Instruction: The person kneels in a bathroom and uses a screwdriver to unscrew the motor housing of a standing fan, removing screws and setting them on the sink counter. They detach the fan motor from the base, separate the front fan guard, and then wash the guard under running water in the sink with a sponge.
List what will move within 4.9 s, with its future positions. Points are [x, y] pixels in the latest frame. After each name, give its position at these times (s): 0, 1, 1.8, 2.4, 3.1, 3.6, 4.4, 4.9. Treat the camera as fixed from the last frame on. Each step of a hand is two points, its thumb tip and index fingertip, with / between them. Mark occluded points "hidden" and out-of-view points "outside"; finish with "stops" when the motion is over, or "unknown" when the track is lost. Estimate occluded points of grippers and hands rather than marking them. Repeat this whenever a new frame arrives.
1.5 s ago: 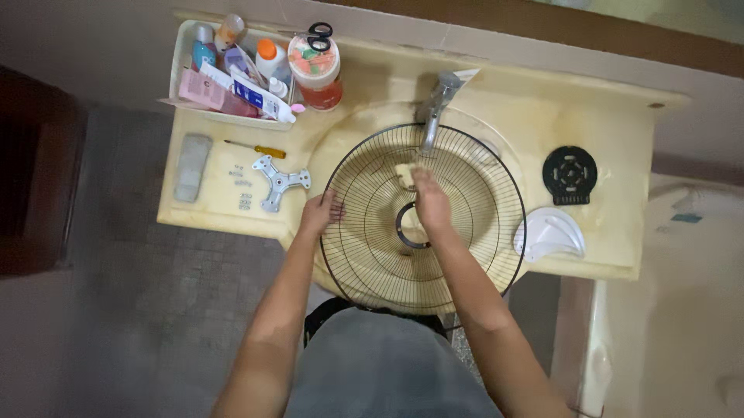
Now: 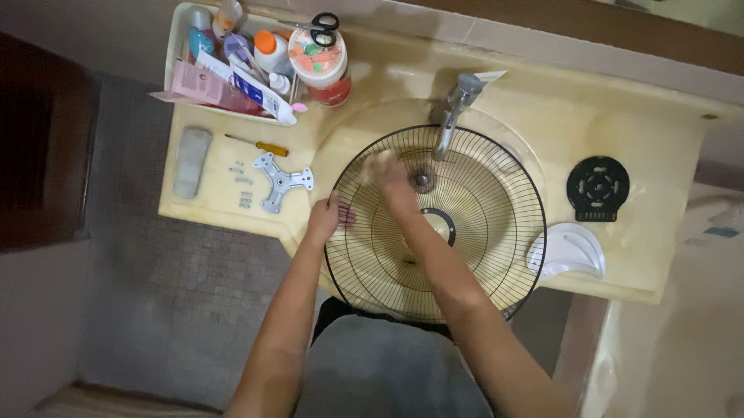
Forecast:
pale yellow sponge: [377, 167] [373, 190] [399, 183] [386, 207] [393, 213] [442, 174] [449, 157] [415, 158]
right hand: [382, 172]/[386, 160] [386, 204]/[361, 198] [410, 192]/[408, 192] [405, 228]/[376, 210] [409, 228]/[384, 210] [448, 193]/[435, 159] [436, 163]/[437, 147] [422, 174]/[422, 164]

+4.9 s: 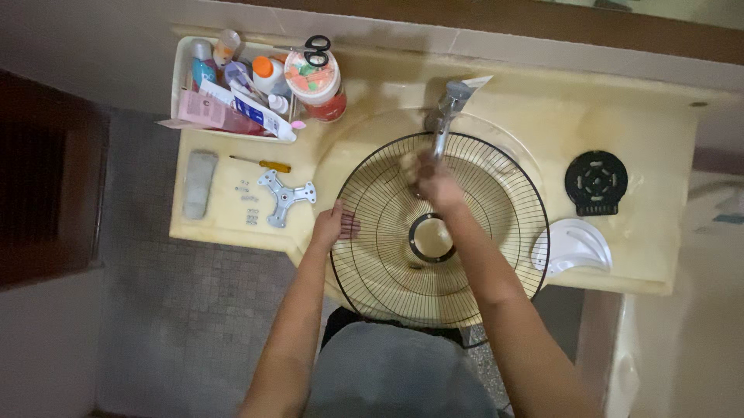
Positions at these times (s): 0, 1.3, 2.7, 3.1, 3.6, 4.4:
pale yellow sponge: [414, 166] [412, 157] [381, 208] [412, 162] [361, 218] [362, 199]
right hand: [422, 181]/[422, 171] [410, 160]/[410, 151] [386, 216]/[381, 205] [424, 179]/[415, 151] [374, 229]/[351, 216] [367, 210]/[350, 193]

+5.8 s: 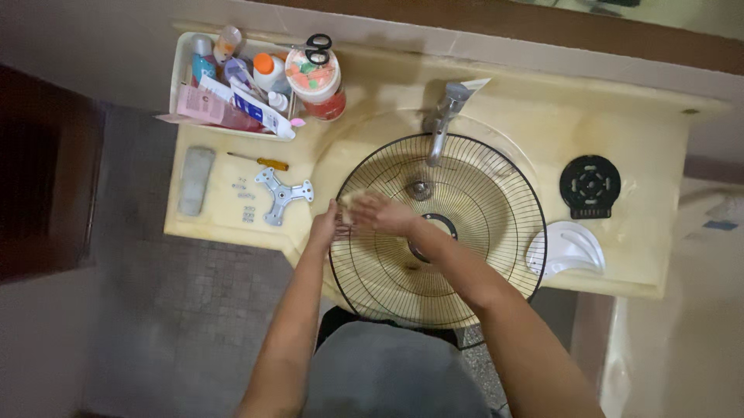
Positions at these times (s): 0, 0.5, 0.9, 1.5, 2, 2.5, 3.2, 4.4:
pale yellow sponge: [351, 209] [421, 162] [356, 178] [347, 189] [449, 157] [363, 188] [431, 165] [392, 184]
left hand: [332, 194]/[348, 213] [334, 194]/[355, 214] [335, 194]/[356, 214] [312, 194]/[346, 199] [331, 196]/[357, 214] stops
right hand: [369, 216]/[343, 211] [423, 172]/[419, 146] [370, 197]/[350, 169] [352, 204]/[335, 189] [442, 169]/[445, 143] [362, 204]/[352, 178] [431, 186]/[420, 163] [417, 200]/[381, 191]

